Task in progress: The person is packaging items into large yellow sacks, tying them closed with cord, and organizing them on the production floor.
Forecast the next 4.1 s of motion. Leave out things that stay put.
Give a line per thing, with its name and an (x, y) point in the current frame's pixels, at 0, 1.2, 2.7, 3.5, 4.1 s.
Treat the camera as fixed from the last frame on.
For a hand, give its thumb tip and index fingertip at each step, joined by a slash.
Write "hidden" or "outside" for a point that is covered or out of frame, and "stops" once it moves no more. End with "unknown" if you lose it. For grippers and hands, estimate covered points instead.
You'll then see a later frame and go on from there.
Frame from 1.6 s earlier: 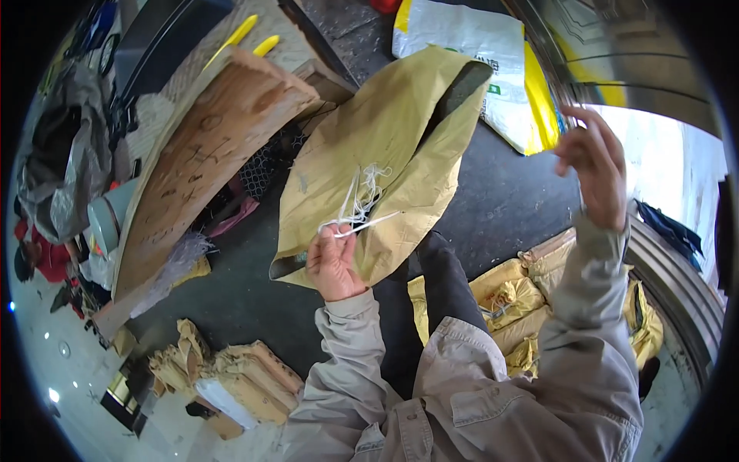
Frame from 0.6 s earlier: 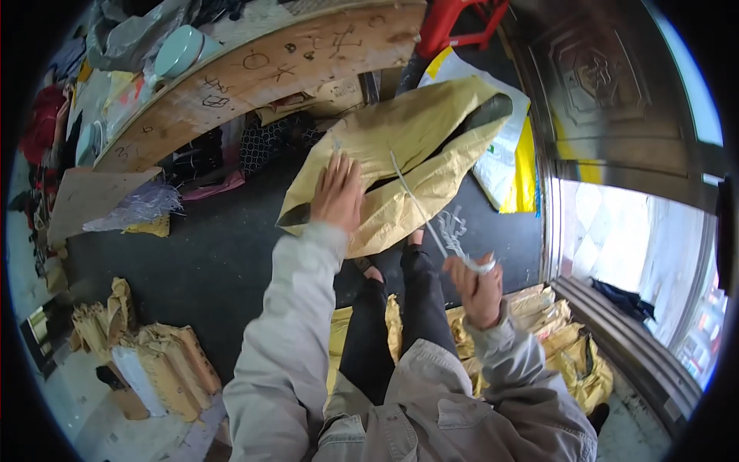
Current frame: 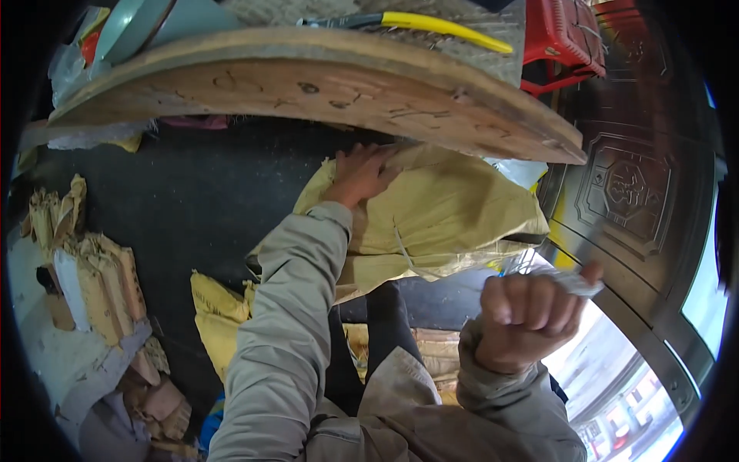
large yellow woven sack: (421, 214) hidden hidden hidden outside
white cord: (554, 280) (431, 428) outside (195, 393) (198, 439)
left hand: (396, 174)/(392, 152) (404, 410)/(416, 404) outside (125, 322)/(129, 323) unknown
right hand: (592, 268)/(552, 332) outside/(452, 439) outside (648, 333)/(648, 330) (315, 353)/(299, 329)

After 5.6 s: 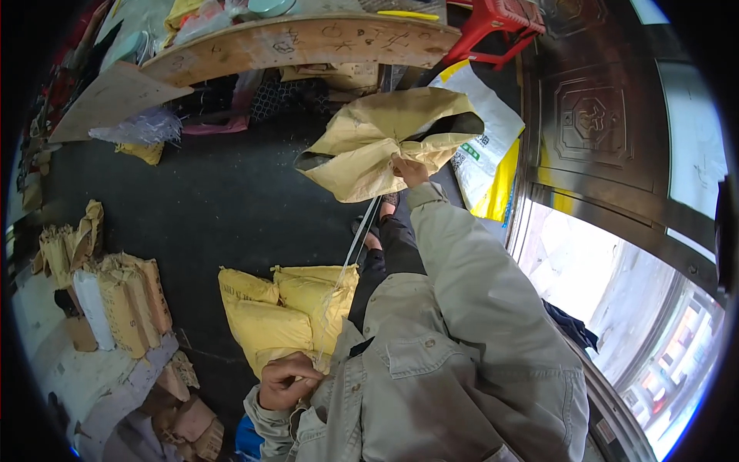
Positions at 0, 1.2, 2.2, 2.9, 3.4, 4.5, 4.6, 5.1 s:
large yellow woven sack: (383, 141) (391, 137) (390, 139) (385, 143) (389, 151) (389, 151) (389, 151) (397, 129)
white cord: (358, 243) (394, 162) (397, 159) (398, 160) (389, 166) (411, 136) (419, 126) (465, 132)
left hand: (313, 382)/(316, 375) (395, 156)/(393, 165) (391, 163)/(390, 167) (390, 157)/(391, 164) (311, 215)/(318, 224) (254, 219)/(247, 210) (276, 196)/(260, 177) (461, 126)/(464, 107)
right hand: (395, 158)/(393, 164) (400, 199)/(403, 197) (403, 169)/(402, 171) (407, 169)/(403, 176) (496, 215)/(492, 218) (467, 97)/(467, 97) (476, 105)/(476, 106) (483, 143)/(480, 141)

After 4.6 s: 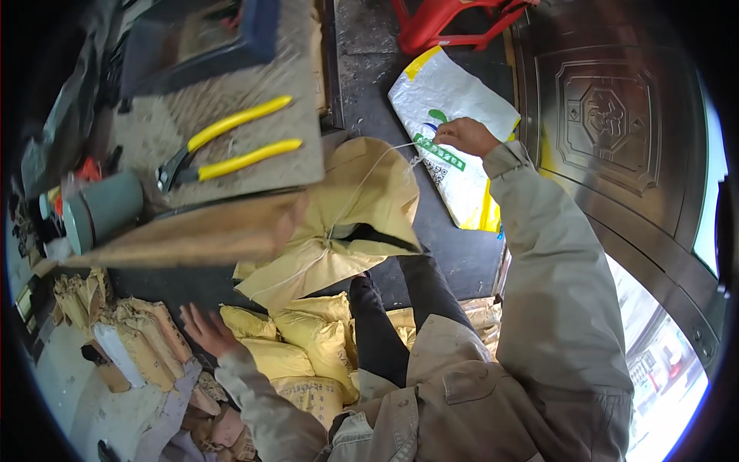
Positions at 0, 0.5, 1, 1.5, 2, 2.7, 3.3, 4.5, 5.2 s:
large yellow woven sack: (341, 214) (335, 193) (344, 190) (337, 213) (328, 211) (320, 223) (338, 205) (337, 244) (353, 203)
white cord: (360, 187) (427, 176) (398, 168) (367, 160) (405, 166) (337, 240) hidden (357, 206) (357, 182)
left hand: (220, 316)/(200, 304) (405, 206)/(409, 172) (408, 217)/(405, 213) (410, 244)/(401, 203) (377, 190)/(372, 190) (460, 236)/(456, 211) (384, 202)/(361, 175) (355, 225)/(359, 222) (357, 210)/(356, 208)
right hand: (437, 141)/(439, 138) (452, 189)/(448, 185) (307, 194)/(302, 190) (382, 130)/(381, 131) (447, 164)/(443, 163) (348, 165)/(343, 157) (421, 233)/(418, 229) (350, 187)/(343, 180) (374, 167)/(369, 150)

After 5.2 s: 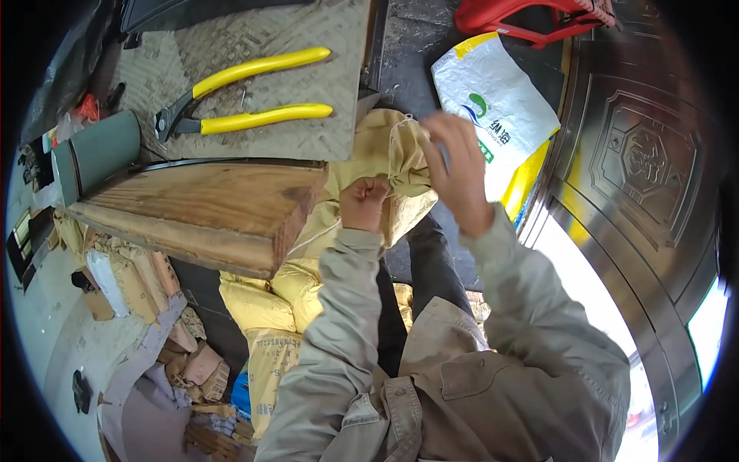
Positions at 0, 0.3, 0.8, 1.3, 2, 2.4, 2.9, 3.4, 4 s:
large yellow woven sack: (381, 173) (387, 163) (389, 166) (401, 196) (408, 181) (395, 201) (378, 170) (372, 187) (367, 172)
white cord: (391, 156) (396, 179) (387, 186) (388, 172) (402, 168) (392, 178) (380, 192) (393, 189) (388, 180)
left hand: (383, 183)/(383, 181) (387, 184)/(392, 185) (381, 182)/(387, 180) (386, 182)/(389, 182) (390, 187)/(390, 187) (371, 158)/(384, 188) (384, 187)/(389, 188) (385, 179)/(379, 187) (378, 177)/(379, 184)
right hand: (416, 147)/(416, 127) (409, 187)/(405, 175) (402, 184)/(402, 179) (395, 156)/(392, 149) (435, 132)/(433, 129) (382, 139)/(383, 130) (366, 214)/(371, 215) (418, 204)/(414, 201) (433, 209)/(439, 202)

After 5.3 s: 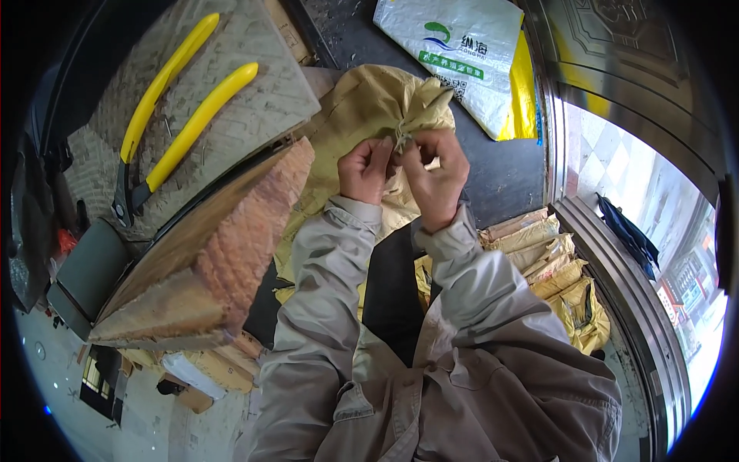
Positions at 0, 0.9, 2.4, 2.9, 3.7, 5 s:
large yellow woven sack: (364, 133) (319, 223) (304, 227) (313, 226) (323, 196) (322, 190)
white cord: (400, 139) (343, 230) (213, 261) (232, 241) (308, 353) (364, 250)
left hand: (386, 145)/(389, 153) (293, 289)/(304, 274) (327, 255)/(278, 236) (292, 244)/(279, 232) (272, 221)/(274, 216) (282, 211)/(289, 201)
right hand: (409, 148)/(413, 145) (362, 256)/(352, 249) (179, 294)/(188, 279) (231, 248)/(235, 239) (370, 401)/(351, 400) (392, 262)/(386, 264)

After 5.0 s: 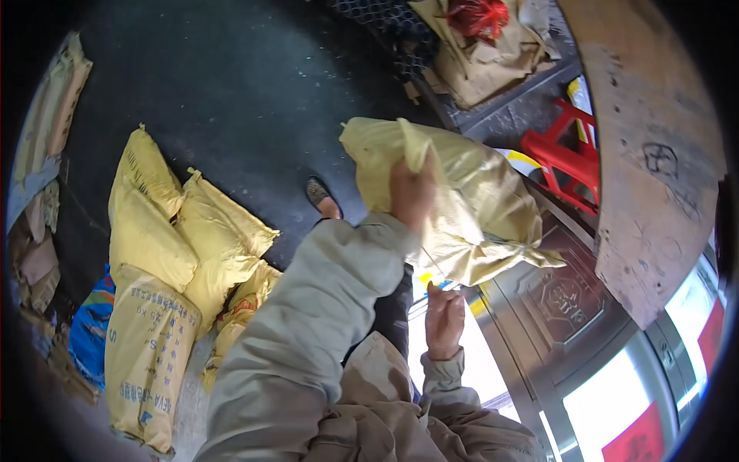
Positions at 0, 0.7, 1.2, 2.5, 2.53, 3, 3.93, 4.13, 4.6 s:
large yellow woven sack: (456, 196) (480, 213) (463, 215) (459, 202) (462, 200) (474, 211) (451, 218) (447, 219) (462, 214)
white cord: (434, 266) (482, 242) (482, 240) (377, 218) (377, 216) (445, 294) (453, 231) (443, 223) (461, 226)
left hand: (430, 158)/(432, 159) (402, 180)/(414, 178) (432, 228)/(435, 206) (454, 184)/(435, 177) (455, 186)/(436, 180) (428, 183)/(429, 185) (419, 212)/(411, 206) (420, 215)/(417, 212) (427, 227)/(424, 218)
right hand: (466, 302)/(449, 295) (543, 264)/(537, 270) (505, 131)/(496, 136) (348, 217)/(354, 206) (351, 207)/(354, 197) (459, 280)/(451, 285) (471, 252)/(464, 251) (466, 222)/(457, 222) (500, 218)/(490, 217)

